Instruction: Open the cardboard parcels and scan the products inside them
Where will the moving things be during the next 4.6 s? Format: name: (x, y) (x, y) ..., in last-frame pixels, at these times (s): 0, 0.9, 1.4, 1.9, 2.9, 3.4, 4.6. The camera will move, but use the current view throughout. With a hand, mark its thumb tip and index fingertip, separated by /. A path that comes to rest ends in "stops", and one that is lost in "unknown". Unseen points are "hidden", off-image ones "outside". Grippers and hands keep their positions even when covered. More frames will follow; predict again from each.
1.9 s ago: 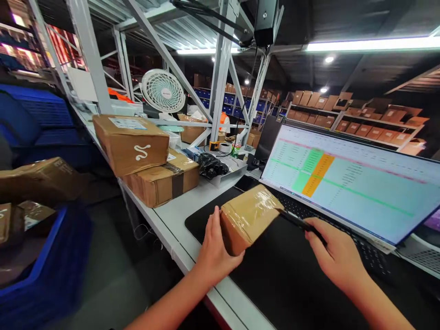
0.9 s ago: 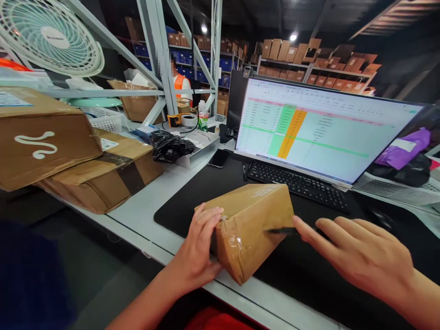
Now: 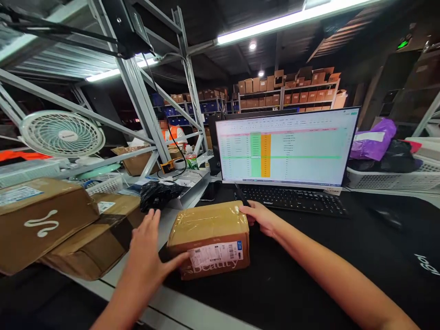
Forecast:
small taped cardboard parcel: (210, 240) (219, 241) (219, 242) (216, 247) (213, 247) (220, 252) (210, 250)
black utility knife: hidden (270, 240) (269, 227) (268, 219) (269, 235) hidden hidden
left hand: (188, 250)/(167, 213) (216, 257)/(209, 232) (208, 242)/(209, 234) (214, 252)/(211, 231) (220, 271)/(206, 238) (213, 254)/(196, 252) (188, 260)/(184, 246)
right hand: (237, 208)/(241, 211) (278, 239)/(278, 243) (276, 192)/(283, 200) (267, 219)/(270, 216) (218, 202)/(215, 202) (222, 203)/(223, 212) (260, 253)/(263, 255)

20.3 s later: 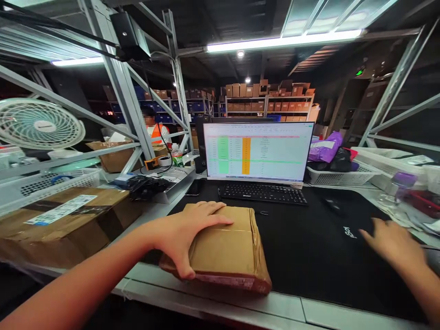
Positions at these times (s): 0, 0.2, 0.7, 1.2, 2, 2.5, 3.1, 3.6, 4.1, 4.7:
black utility knife: (260, 213) (260, 213) (260, 213) (260, 213) (247, 210) (250, 192) (212, 211) (261, 221) (306, 230) hidden
cardboard parcel with white squiggle logo: (220, 247) (224, 246) (224, 243) (228, 245) (218, 252) (213, 249) (210, 259) (212, 254) (209, 254) (217, 263)
left hand: (190, 271)/(229, 220) (198, 262)/(234, 217) (237, 282)/(223, 226) (216, 263)/(218, 225) (215, 261)/(212, 235) (202, 257)/(210, 243) (204, 250)/(210, 246) (205, 249)/(207, 253) (212, 260)/(211, 238) (206, 255)/(209, 248)
right hand: (364, 226)/(371, 221) (333, 206)/(339, 199) (326, 204)/(326, 198) (327, 204)/(327, 198) (248, 216)/(248, 209) (249, 191)/(247, 198) (218, 216)/(213, 217) unknown

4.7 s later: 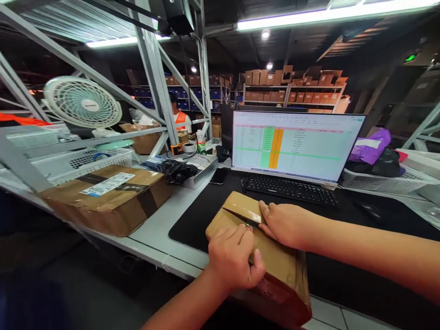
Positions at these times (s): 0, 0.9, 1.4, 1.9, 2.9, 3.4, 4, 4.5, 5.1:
cardboard parcel with white squiggle logo: (261, 255) (273, 242) (267, 244) (266, 253) (262, 238) (260, 239) (257, 241) (267, 255) (257, 245)
left hand: (254, 246)/(254, 239) (264, 239)/(261, 232) (279, 218)/(262, 227) (264, 223)/(256, 237) (320, 247)/(293, 235) (292, 269)/(285, 271) (259, 323)/(267, 286) (260, 270)/(255, 244) (225, 228)/(223, 205)
right hand: (258, 222)/(258, 204) (272, 182)/(279, 191) (263, 198)/(267, 211) (264, 199)/(273, 215) (273, 195)/(277, 209) (272, 197)/(274, 210) (276, 194)/(277, 205) (283, 210)/(289, 224) (316, 271)/(321, 264)

